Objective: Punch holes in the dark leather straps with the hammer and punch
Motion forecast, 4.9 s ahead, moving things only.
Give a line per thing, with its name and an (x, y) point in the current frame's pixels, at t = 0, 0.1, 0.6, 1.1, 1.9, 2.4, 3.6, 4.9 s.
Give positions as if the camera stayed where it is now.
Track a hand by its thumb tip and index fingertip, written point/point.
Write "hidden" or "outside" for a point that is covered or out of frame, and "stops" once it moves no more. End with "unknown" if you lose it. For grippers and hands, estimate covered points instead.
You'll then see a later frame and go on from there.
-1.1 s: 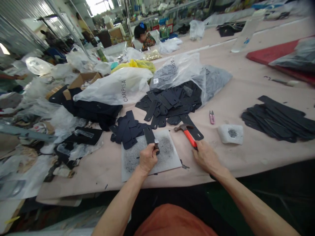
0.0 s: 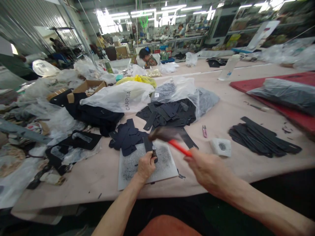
claw hammer with orange and black handle: (186, 152) (188, 157) (194, 157) (195, 162) stops
metal hole punch: (154, 155) (154, 154) (152, 152) (139, 146) (134, 151) stops
dark leather strap: (149, 147) (149, 147) (149, 147) (150, 148) (151, 149) (160, 113) hidden hidden
dark leather strap: hidden hidden hidden hidden hidden hidden (124, 135) (157, 161)
left hand: (153, 157)/(155, 156) (153, 157)/(155, 156) (153, 156)/(154, 155) (145, 149)/(147, 149) (139, 154)/(141, 154) stops
right hand: (191, 155)/(198, 163) (186, 162)/(195, 166) (182, 158)/(180, 151) (159, 161)/(155, 155) (151, 144)/(149, 138) (159, 108)/(161, 102) (129, 139)/(124, 137) (160, 160)/(158, 151)

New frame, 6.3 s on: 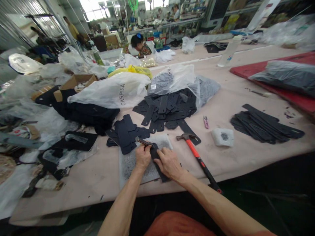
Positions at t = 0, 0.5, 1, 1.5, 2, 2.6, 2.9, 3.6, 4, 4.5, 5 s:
claw hammer with orange and black handle: (198, 157) (198, 157) (198, 157) (198, 157) (198, 161) (190, 131) (193, 139) (196, 149) stops
metal hole punch: (144, 142) (144, 141) (145, 142) (151, 141) (153, 141) (154, 140) (153, 142) (152, 141) (137, 138) (141, 143) (142, 142)
left hand: (149, 145)/(150, 144) (150, 143)/(152, 142) (152, 144)/(153, 143) (153, 144)/(155, 142) (153, 145)/(154, 144) (152, 145)/(154, 145) (153, 145)/(154, 145) (153, 145)/(154, 145) (144, 141)/(144, 142) (147, 147)/(148, 146) (146, 147)/(148, 147)
right hand: (156, 160)/(158, 153) (151, 167)/(155, 151) (157, 165)/(157, 154) (164, 162)/(162, 154) (194, 161)/(196, 164) (192, 137)/(201, 143) unknown

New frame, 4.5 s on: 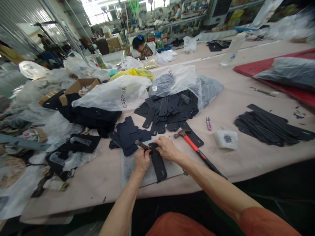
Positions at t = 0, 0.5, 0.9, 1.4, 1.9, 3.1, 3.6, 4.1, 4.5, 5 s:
claw hammer with orange and black handle: (198, 151) (198, 151) (198, 151) (198, 151) (198, 151) (198, 151) (198, 151) (198, 151) (199, 158) (244, 113)
metal hole punch: (143, 146) (143, 145) (144, 145) (144, 146) (140, 145) (146, 153) (147, 153) (151, 152) (154, 151) (155, 152)
dark leather strap: (158, 162) (158, 162) (158, 162) (158, 162) (155, 158) (150, 143) stops
left hand: (148, 150)/(150, 148) (147, 150)/(149, 149) (148, 150)/(149, 150) (148, 150)/(150, 148) (146, 148)/(148, 147) (152, 155)/(153, 152) (152, 154)/(154, 152) (153, 155)/(155, 152) (154, 156)/(155, 154) (153, 156)/(155, 155)
right hand: (158, 148)/(155, 144) (156, 147)/(156, 147) (173, 167)/(171, 167) (220, 198)/(223, 205) (163, 174)/(159, 159) unknown

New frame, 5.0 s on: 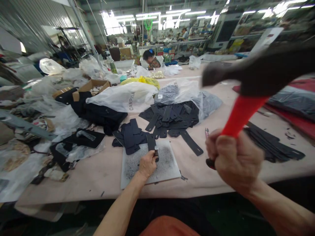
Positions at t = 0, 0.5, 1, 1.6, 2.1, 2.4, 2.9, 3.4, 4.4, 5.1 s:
claw hammer with orange and black handle: (235, 121) (211, 149) (199, 162) (200, 166) stops
metal hole punch: (157, 153) (156, 154) (155, 152) (140, 146) (141, 149) (136, 151) (137, 150) (138, 150) (136, 149) (132, 150)
dark leather strap: (152, 145) (152, 145) (152, 145) (152, 145) (152, 149) (153, 147) (152, 114) hidden hidden hidden
dark leather strap: hidden hidden hidden hidden hidden hidden hidden (134, 131) (158, 165) (160, 154)
left hand: (154, 157)/(156, 156) (154, 157)/(156, 156) (154, 156)/(156, 155) (147, 150)/(148, 150) (147, 152)/(149, 151) (142, 153)/(144, 152) (141, 153)/(143, 153) (141, 152)/(144, 152) (142, 151)/(143, 152) (139, 151)/(140, 152)

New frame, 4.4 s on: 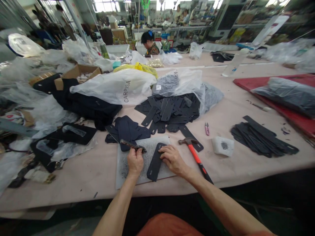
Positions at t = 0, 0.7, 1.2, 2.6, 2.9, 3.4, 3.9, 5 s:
metal hole punch: (132, 146) (128, 147) (130, 146) (143, 141) (143, 142) (148, 141) stops
dark leather strap: (156, 162) (158, 150) (153, 160) stops
left hand: (139, 149)/(140, 149) (136, 148)/(136, 149) (138, 149)/(138, 150) (148, 143)/(150, 143) stops
right hand: (165, 158)/(161, 160) (163, 158)/(164, 155) (154, 164)/(155, 155) (148, 170)/(152, 153) (149, 169)/(152, 153) (150, 169)/(153, 154) (198, 167)/(199, 168) unknown

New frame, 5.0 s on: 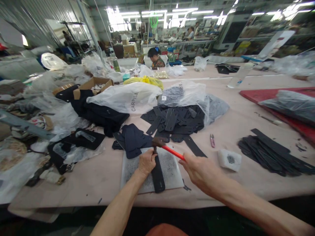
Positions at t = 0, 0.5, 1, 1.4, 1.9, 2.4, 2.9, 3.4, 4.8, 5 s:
claw hammer with orange and black handle: hidden (200, 166) (202, 169) (202, 169) (202, 169) (202, 169) (202, 169) (202, 169) (262, 117) (192, 162)
metal hole punch: (155, 149) (154, 150) (140, 142) (140, 153) (147, 153) (151, 155) (154, 156) (157, 155) (160, 156) (159, 156)
dark leather strap: (157, 174) (157, 174) (157, 174) (157, 165) (157, 151) (156, 147) stops
left hand: (154, 154)/(155, 153) (154, 154)/(155, 153) (148, 146)/(148, 148) (148, 157)/(149, 157) (154, 158)/(156, 157) (156, 158)/(158, 156) (157, 159)/(159, 156) (158, 158)/(160, 156) (158, 160)/(159, 158) (157, 160)/(159, 158)

